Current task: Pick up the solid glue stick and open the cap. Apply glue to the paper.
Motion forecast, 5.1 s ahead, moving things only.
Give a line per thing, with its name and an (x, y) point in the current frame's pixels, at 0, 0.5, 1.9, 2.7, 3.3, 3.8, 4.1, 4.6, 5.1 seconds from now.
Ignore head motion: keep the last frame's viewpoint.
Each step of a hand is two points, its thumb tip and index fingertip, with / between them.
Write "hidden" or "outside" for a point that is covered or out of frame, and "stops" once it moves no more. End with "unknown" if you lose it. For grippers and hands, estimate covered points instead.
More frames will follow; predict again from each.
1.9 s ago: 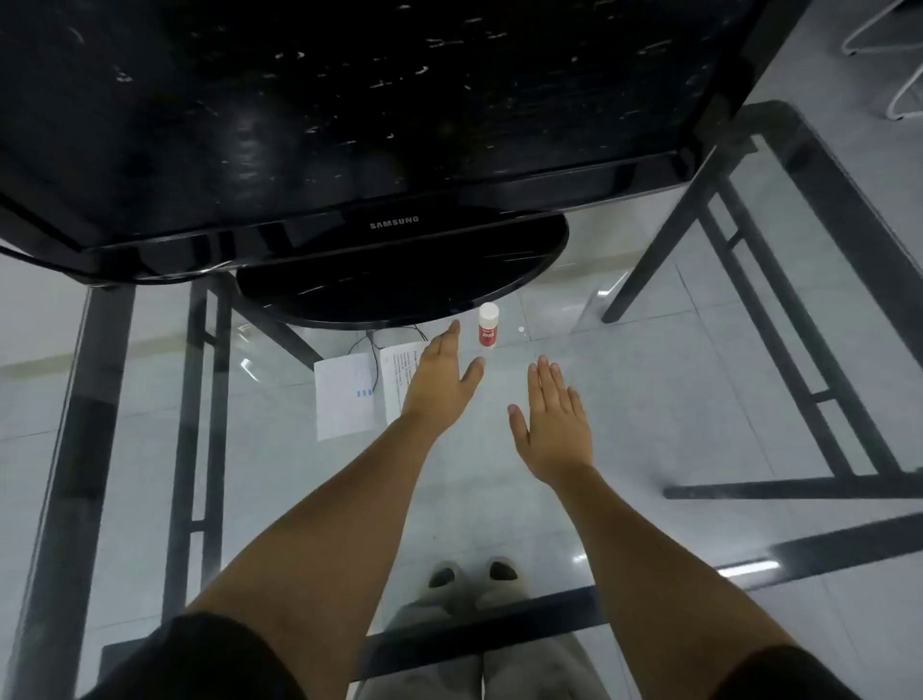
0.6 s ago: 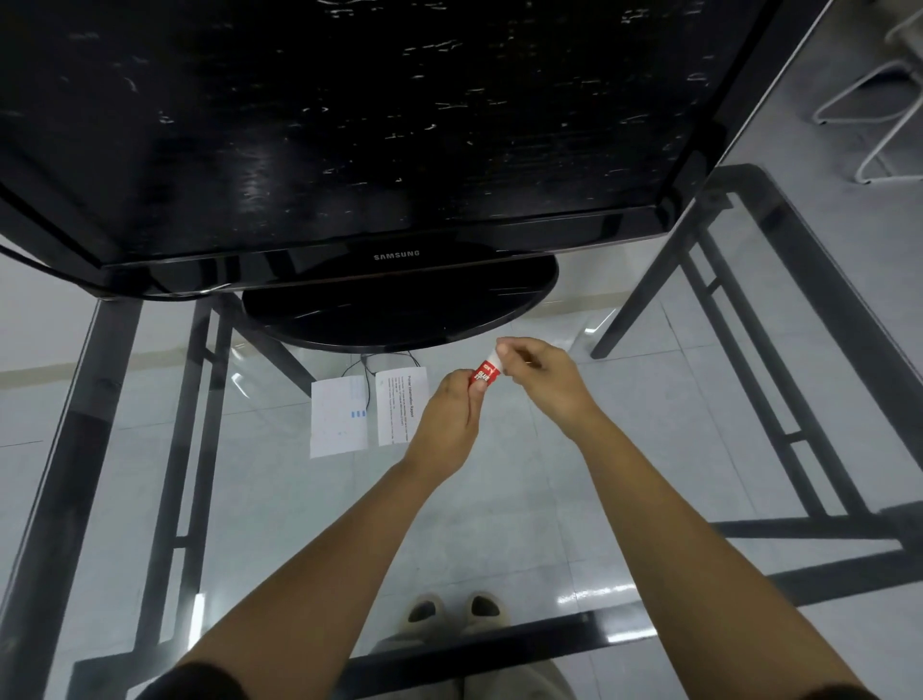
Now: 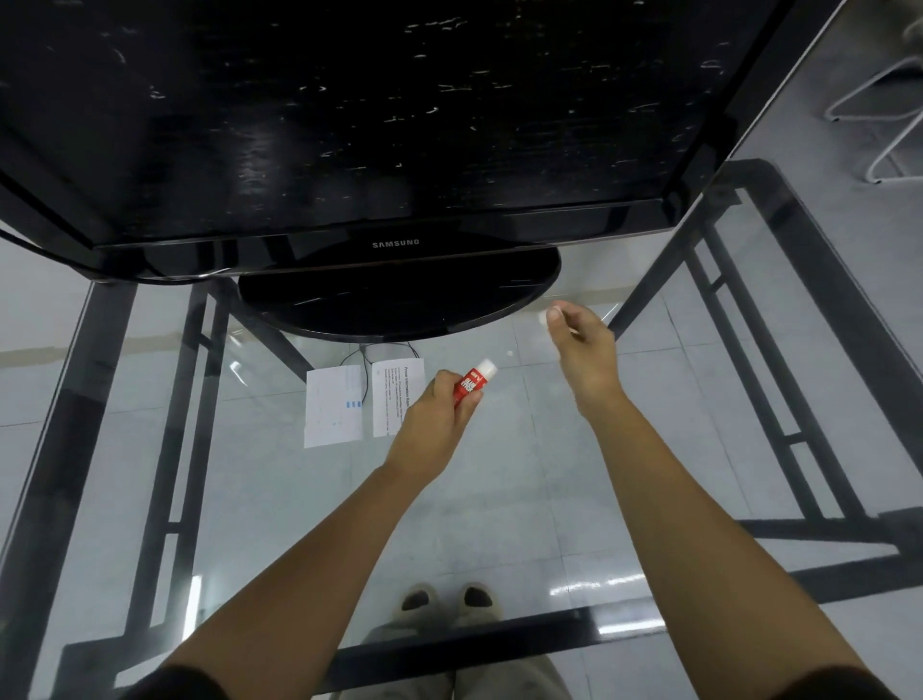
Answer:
red and white glue stick: (470, 384) (444, 373) (427, 311) (430, 315) (441, 314) stops
white glue stick cap: (545, 318) (513, 345) hidden hidden hidden hidden hidden hidden hidden
left hand: (473, 388)/(459, 384) (449, 378)/(438, 374) (434, 339)/(421, 330) (381, 343)/(406, 356) (433, 354)/(413, 343) (426, 360)/(407, 342) (370, 330)/(415, 322) (408, 354)/(400, 318) (416, 362)/(407, 351)
right hand: (546, 314)/(545, 310) (509, 353)/(517, 325) (433, 288)/(423, 312) (424, 302)/(421, 314) (445, 295)/(436, 311) (443, 295)/(433, 306) (439, 298)/(428, 310) stops

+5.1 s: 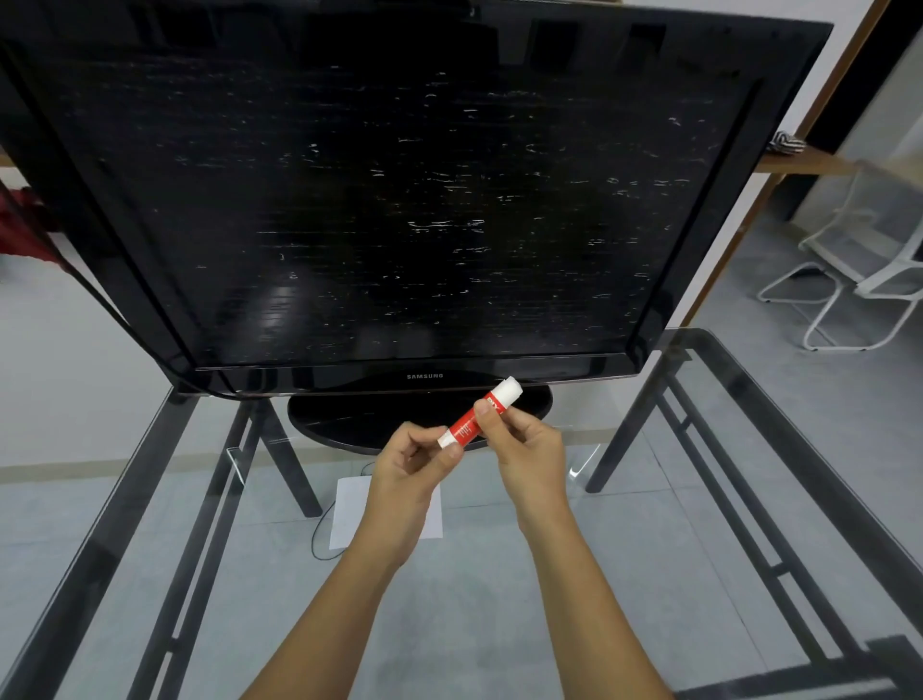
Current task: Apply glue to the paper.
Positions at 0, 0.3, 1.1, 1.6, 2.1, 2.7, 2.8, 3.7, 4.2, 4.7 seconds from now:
red and white glue stick: (477, 416) (475, 415) (466, 420) (382, 442) (358, 485) (403, 535) (397, 543) (414, 574) (410, 552) (426, 563)
paper sheet with printed text: (434, 520) (434, 520) (434, 520) (434, 520) (415, 508) (449, 560) (448, 560) (448, 568) stops
left hand: (458, 449)/(451, 442) (457, 458)/(449, 446) (453, 454)/(443, 430) (372, 472)/(368, 461) (350, 514)/(346, 507) (384, 552)/(384, 538) (377, 550)/(382, 535) (430, 580)/(419, 566) (428, 564)/(419, 554) (442, 583)/(438, 561)
right hand: (478, 403)/(470, 414) (474, 403)/(467, 416) (460, 409)/(457, 414) (424, 479)/(434, 448) (436, 536)/(440, 499) (462, 589)/(464, 548) stops

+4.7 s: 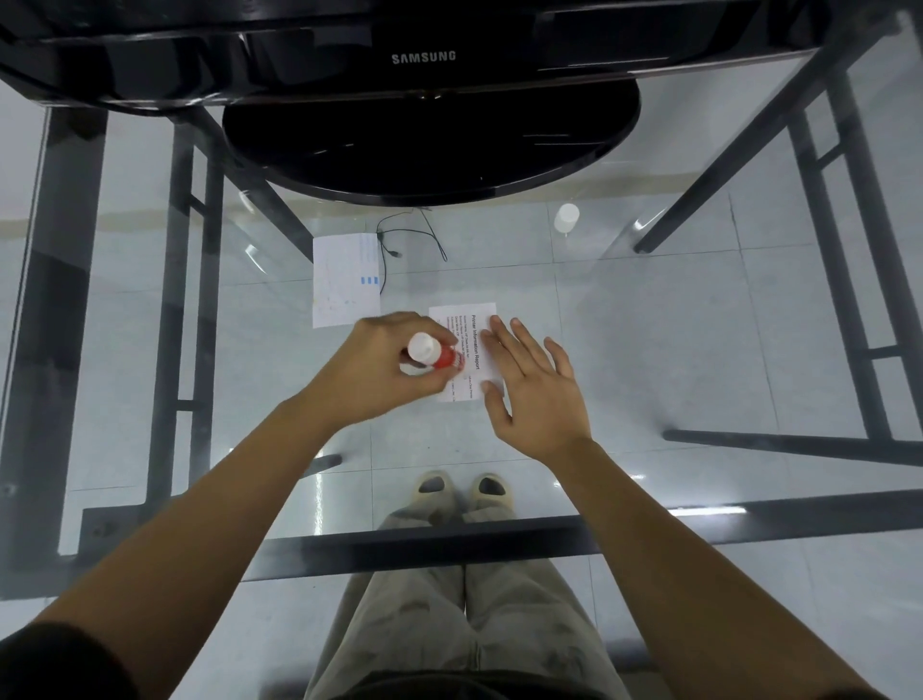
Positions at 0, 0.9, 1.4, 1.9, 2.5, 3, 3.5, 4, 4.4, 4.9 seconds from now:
red and white glue stick: (434, 352) (444, 345) (428, 303) (441, 295) (467, 307) (476, 288) (474, 270) (467, 346) (470, 347) (472, 359)
left hand: (456, 377)/(451, 350) (456, 365)/(445, 351) (449, 327)/(437, 316) (455, 320)/(444, 309) (475, 331)/(469, 318) (482, 309)/(476, 297) (482, 292)/(475, 282) (473, 366)/(473, 353) (473, 366)/(472, 354) (478, 380)/(475, 367)
right hand: (481, 381)/(488, 330) (483, 381)/(489, 329) (482, 381)/(489, 329) (483, 380)/(490, 340) (485, 383)/(496, 346) (484, 383)/(495, 348) (483, 384)/(495, 348) (485, 380)/(495, 342) (503, 447)/(499, 403) (504, 443)/(498, 397)

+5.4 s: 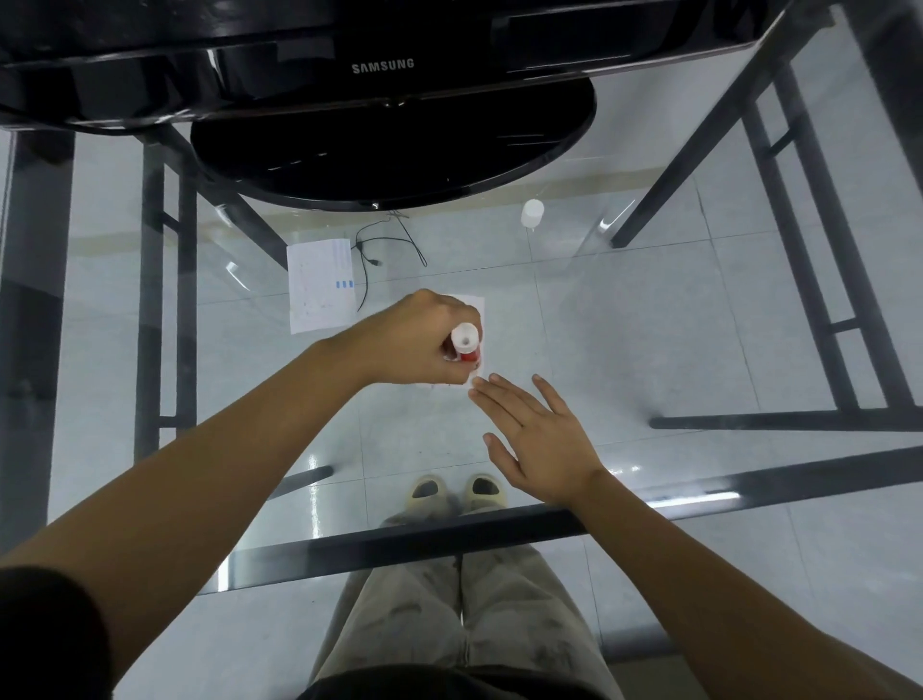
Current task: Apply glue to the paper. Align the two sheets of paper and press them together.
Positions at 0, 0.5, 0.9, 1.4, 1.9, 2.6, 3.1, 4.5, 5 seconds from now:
red and white glue stick: (467, 345) (474, 325) (424, 283) (447, 289) (501, 198) stops
paper sheet with printed text: (470, 320) (470, 320) (470, 320) (470, 320) (470, 320) (470, 320) (470, 320) (525, 305) (429, 310)
paper sheet with blue chart: (322, 284) (322, 284) (322, 284) (322, 284) (322, 284) (322, 284) (379, 325) (425, 326) (417, 356)
left hand: (472, 363)/(467, 352) (474, 346)/(475, 335) (438, 291)/(428, 274) (452, 300)/(435, 276) (513, 219)/(496, 199) (373, 269)/(374, 235) (369, 356)/(366, 324) (423, 341)/(412, 307) (417, 291)/(410, 316)
right hand: (483, 433)/(475, 390) (483, 433)/(476, 389) (484, 433)/(475, 390) (500, 352)/(508, 310) (517, 310)/(545, 265) (518, 313)/(545, 267) (516, 315)/(537, 275) (512, 336)/(512, 343) (432, 361)/(445, 318)

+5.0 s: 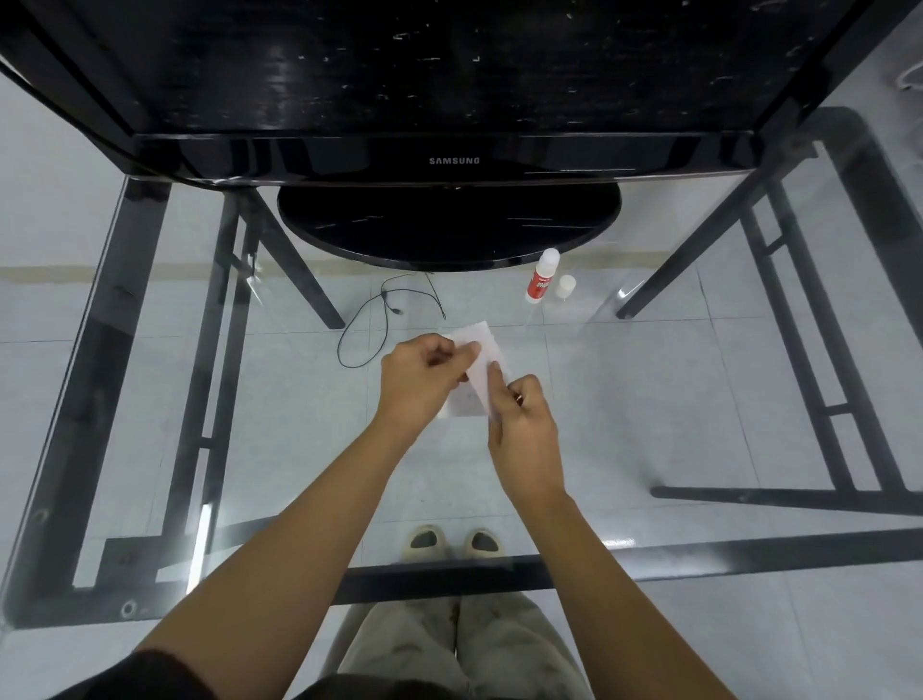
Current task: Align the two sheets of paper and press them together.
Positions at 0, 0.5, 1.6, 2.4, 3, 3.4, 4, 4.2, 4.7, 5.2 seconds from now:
paper sheet with printed text: (477, 361) (468, 383) (467, 374) stops
left hand: (470, 343)/(462, 364) (452, 357)/(448, 364) (440, 363)/(437, 352) (439, 361)/(433, 350) (445, 365)/(451, 341) (447, 367)/(448, 348) (449, 409)/(451, 340) (449, 392)/(457, 341) (431, 422)/(454, 383) (435, 392)/(441, 359)
right hand: (475, 406)/(488, 369) (501, 375)/(509, 361) (489, 373)/(491, 354) (487, 370)/(489, 352) (482, 378)/(481, 336) (482, 377)/(489, 330) (471, 400)/(488, 333) stops

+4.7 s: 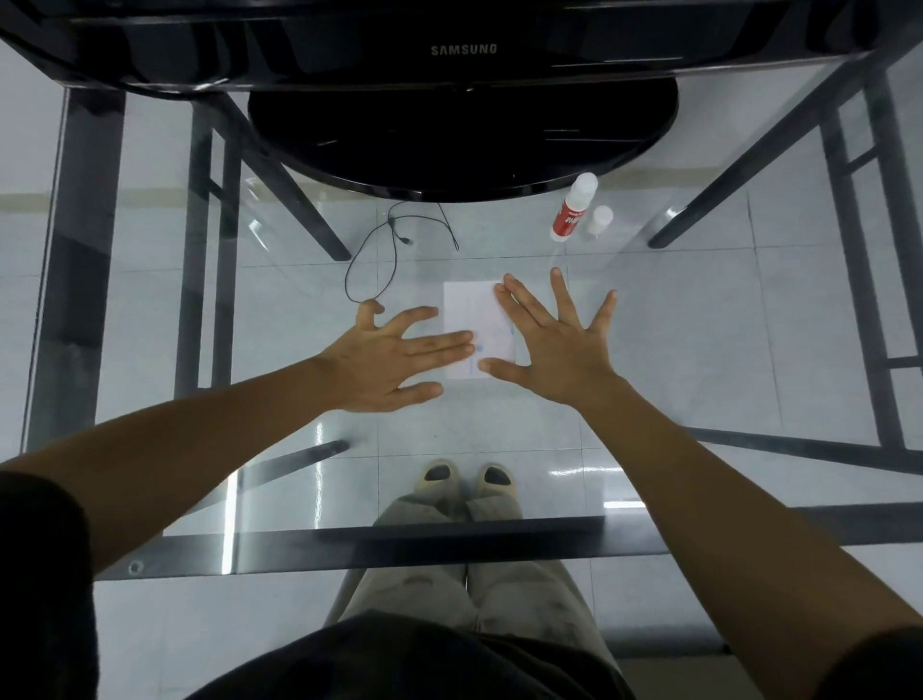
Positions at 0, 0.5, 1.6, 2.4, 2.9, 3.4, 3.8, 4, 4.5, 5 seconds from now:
left hand: (438, 383)/(465, 338) (442, 350)/(450, 311) (457, 338)/(446, 294) (456, 339)/(445, 293) (454, 340)/(443, 294) (458, 340)/(446, 294) (457, 339)/(447, 295) (458, 338)/(446, 294) (458, 340)/(445, 296) (460, 357)/(457, 305)
right hand: (483, 361)/(506, 278) (482, 362)/(504, 281) (523, 416)/(508, 356) (504, 397)/(490, 337) (501, 379)/(490, 321) (492, 355)/(482, 297) (484, 352)/(473, 294) (514, 343)/(506, 285) (494, 332)/(499, 282) (497, 328)/(508, 278)

